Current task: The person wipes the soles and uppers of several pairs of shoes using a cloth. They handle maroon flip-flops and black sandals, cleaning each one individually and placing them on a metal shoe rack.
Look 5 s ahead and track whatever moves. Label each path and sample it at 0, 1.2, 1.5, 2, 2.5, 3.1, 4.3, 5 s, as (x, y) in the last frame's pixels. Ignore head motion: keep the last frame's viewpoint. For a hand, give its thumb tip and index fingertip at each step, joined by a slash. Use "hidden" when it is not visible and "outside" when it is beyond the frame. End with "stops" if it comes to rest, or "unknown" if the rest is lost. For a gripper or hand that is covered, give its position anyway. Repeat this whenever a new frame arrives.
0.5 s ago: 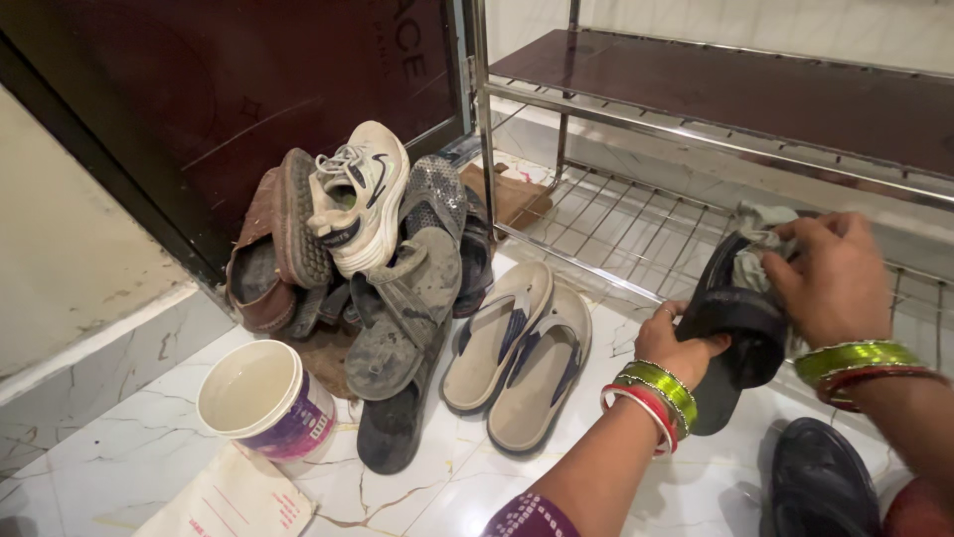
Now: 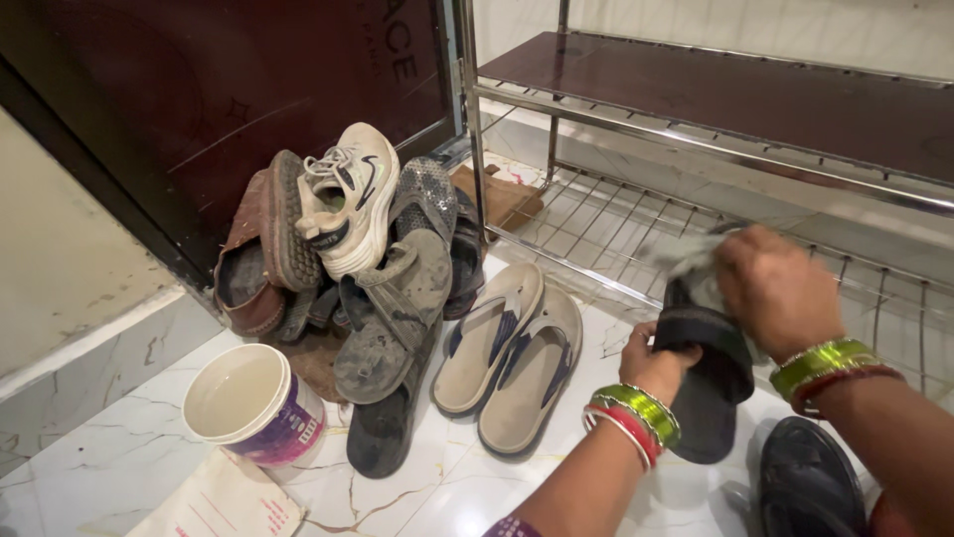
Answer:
black toe-loop sandal: (704, 346) (710, 355) (701, 355) (716, 355) (709, 325) (706, 327) (710, 349) (708, 328)
grey-green cleaning cloth: (701, 265) (658, 263) (679, 242) (684, 263) (708, 236) (644, 300) (710, 249) (695, 288)
left hand: (700, 350)/(670, 330) (706, 360)/(686, 338) (703, 369)/(683, 345) (705, 370)/(695, 349) (695, 339)/(686, 313) (683, 347)/(671, 316) (700, 361)/(688, 336) (695, 336)/(680, 319)
right hand: (720, 266)/(720, 253) (670, 280)/(658, 239) (675, 275)/(698, 254) (703, 297)/(679, 243) (745, 251)/(723, 223) (713, 320)/(664, 306) (735, 289)/(727, 246) (752, 316)/(732, 299)

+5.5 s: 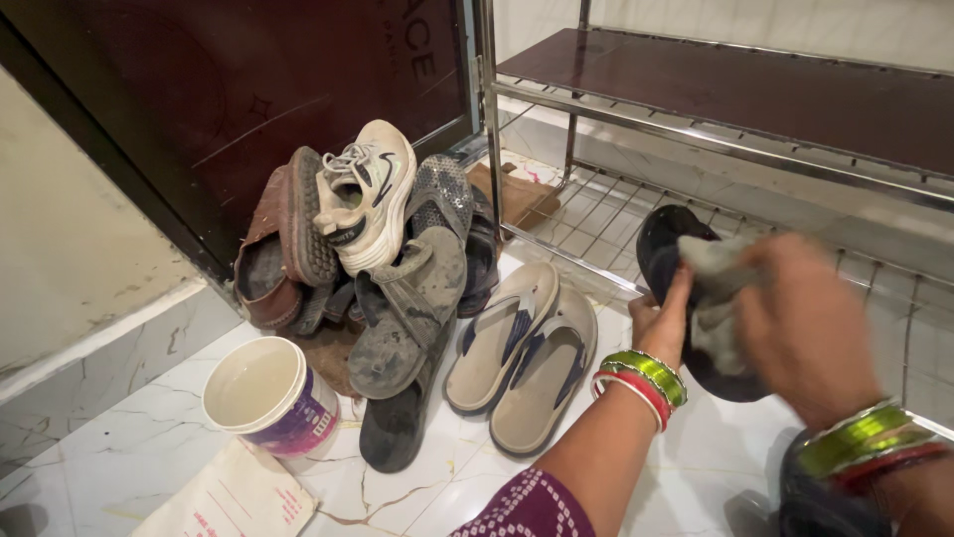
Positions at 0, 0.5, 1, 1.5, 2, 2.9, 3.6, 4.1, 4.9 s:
black toe-loop sandal: (701, 301) (702, 289) (733, 301) (725, 319) (680, 285) (689, 276) (676, 269) (740, 280) (738, 292)
grey-green cleaning cloth: (718, 295) (753, 299) (750, 256) (728, 274) (720, 341) (719, 347) (732, 346) (741, 319) (723, 303)
left hand: (686, 267)/(682, 283) (665, 260)/(666, 270) (703, 262)/(707, 266) (696, 283)/(698, 289) (642, 259)/(652, 267) (635, 258)/(658, 262) (628, 247)/(641, 252) (696, 247)/(707, 261) (693, 261)/(703, 273)
right hand: (750, 288)/(754, 255) (677, 360)/(695, 304) (741, 305)/(724, 292) (742, 337)/(728, 325) (705, 386)/(714, 375) (722, 402)/(713, 372) (718, 371)/(748, 379) (742, 284)/(736, 283) (727, 302)/(730, 303)

